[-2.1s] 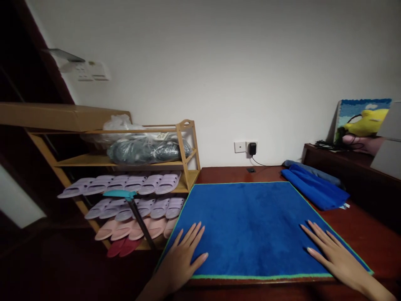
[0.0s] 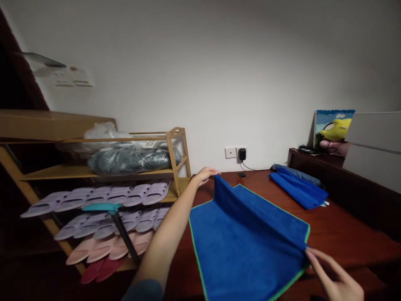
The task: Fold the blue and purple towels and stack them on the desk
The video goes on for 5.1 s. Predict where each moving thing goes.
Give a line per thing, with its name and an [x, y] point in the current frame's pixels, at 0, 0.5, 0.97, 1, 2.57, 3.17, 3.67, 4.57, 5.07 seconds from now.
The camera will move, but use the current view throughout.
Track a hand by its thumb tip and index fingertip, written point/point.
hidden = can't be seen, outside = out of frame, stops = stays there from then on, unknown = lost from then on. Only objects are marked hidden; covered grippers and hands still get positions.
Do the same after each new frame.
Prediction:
blue towel with green trim: [251, 230] [256, 229] [258, 225] [258, 225] [243, 245] [237, 250] [236, 250] [233, 239] [234, 236]
left hand: [221, 173]/[220, 175] [203, 176]/[203, 174] [190, 178]/[189, 178] [189, 178]/[187, 178] [145, 182]/[142, 194] [190, 209]/[186, 216] [210, 223]/[208, 210] [210, 212]/[209, 201] [210, 211]/[205, 202]

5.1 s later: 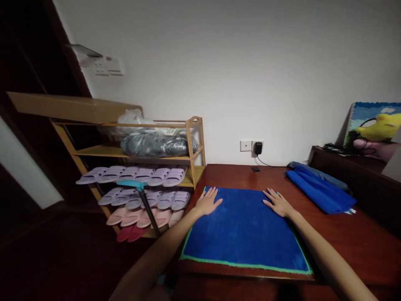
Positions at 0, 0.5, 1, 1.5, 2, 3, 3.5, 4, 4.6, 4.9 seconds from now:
blue towel with green trim: [243, 226] [241, 223] [241, 224] [242, 223] [238, 207] [235, 194] [233, 186] [233, 185] [233, 181] [231, 179]
left hand: [222, 199]/[218, 190] [238, 195]/[236, 186] [228, 204]/[222, 193] [228, 229]/[226, 210] [222, 218]/[221, 204] [224, 221]/[224, 207] [224, 209]/[223, 197] [224, 207]/[223, 196] [221, 190]/[220, 184] [220, 186]/[218, 181]
right hand: [264, 201]/[264, 192] [243, 194]/[245, 187] [252, 207]/[255, 196] [259, 224]/[263, 208] [254, 215]/[259, 201] [248, 220]/[251, 207] unknown

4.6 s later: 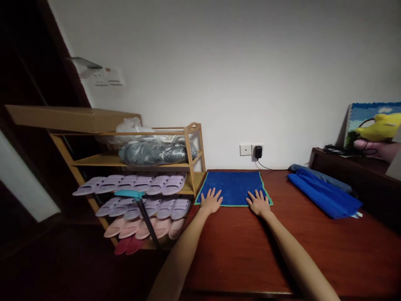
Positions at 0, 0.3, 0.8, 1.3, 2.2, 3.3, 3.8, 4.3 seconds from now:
plain bright blue towel: [326, 194] [326, 194] [326, 194] [326, 194] [319, 195] [313, 259] [299, 253] [296, 253]
left hand: [222, 197]/[220, 191] [221, 193]/[219, 187] [223, 195]/[219, 188] [224, 194]/[220, 187] [222, 194]/[220, 187] [309, 251]/[302, 228] [255, 246]/[263, 229] [290, 243]/[285, 225]
right hand: [247, 199]/[249, 192] [244, 194]/[246, 188] [248, 195]/[251, 188] [320, 205]/[325, 199] [326, 218]/[317, 213] [310, 239]/[307, 221] unknown

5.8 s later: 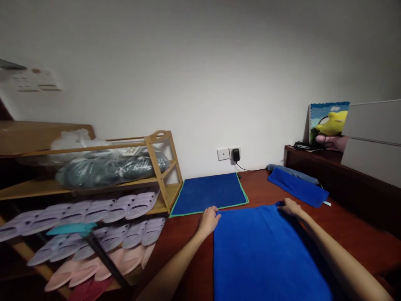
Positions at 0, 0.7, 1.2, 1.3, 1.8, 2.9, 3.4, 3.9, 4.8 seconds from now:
plain bright blue towel: [263, 251] [267, 243] [267, 249] [267, 249] [272, 253] [242, 257] [242, 260] [241, 259] [238, 257]
left hand: [219, 216]/[219, 214] [241, 222]/[232, 209] [256, 300]/[257, 259] [256, 296]/[256, 258] outside/[256, 263] [167, 256]/[176, 249] [185, 248]/[185, 230] [180, 236]/[181, 221] [174, 222]/[170, 226]
right hand: [279, 207]/[280, 206] [268, 206]/[267, 197] [303, 240]/[298, 223] [306, 236]/[305, 223] [342, 263]/[359, 279] unknown

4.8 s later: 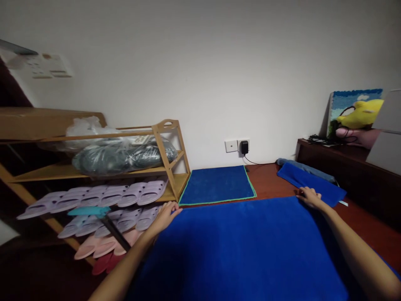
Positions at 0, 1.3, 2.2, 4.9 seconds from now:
plain bright blue towel: [244, 249] [245, 246] [251, 250] [259, 250]
left hand: [181, 209]/[178, 213] [175, 258]/[179, 233] [169, 278]/[176, 246] [251, 203]/[246, 204]
right hand: [297, 196]/[299, 196] [296, 211]/[294, 199] [350, 267]/[336, 246] unknown

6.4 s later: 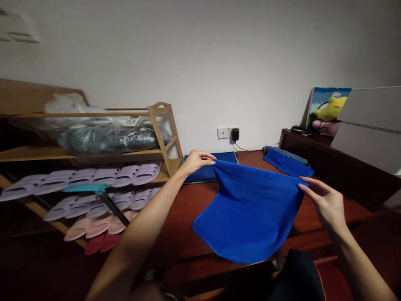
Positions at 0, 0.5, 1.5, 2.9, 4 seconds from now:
plain bright blue towel: [251, 209] [241, 203] [230, 213] [223, 205] [223, 213]
left hand: [216, 164]/[216, 160] [187, 154]/[188, 153] [125, 144]/[131, 149] [192, 172]/[192, 175] [213, 180]/[211, 174]
right hand: [301, 186]/[302, 178] [291, 160]/[291, 156] [317, 147]/[319, 141] [241, 170]/[243, 171] [224, 181]/[226, 173]

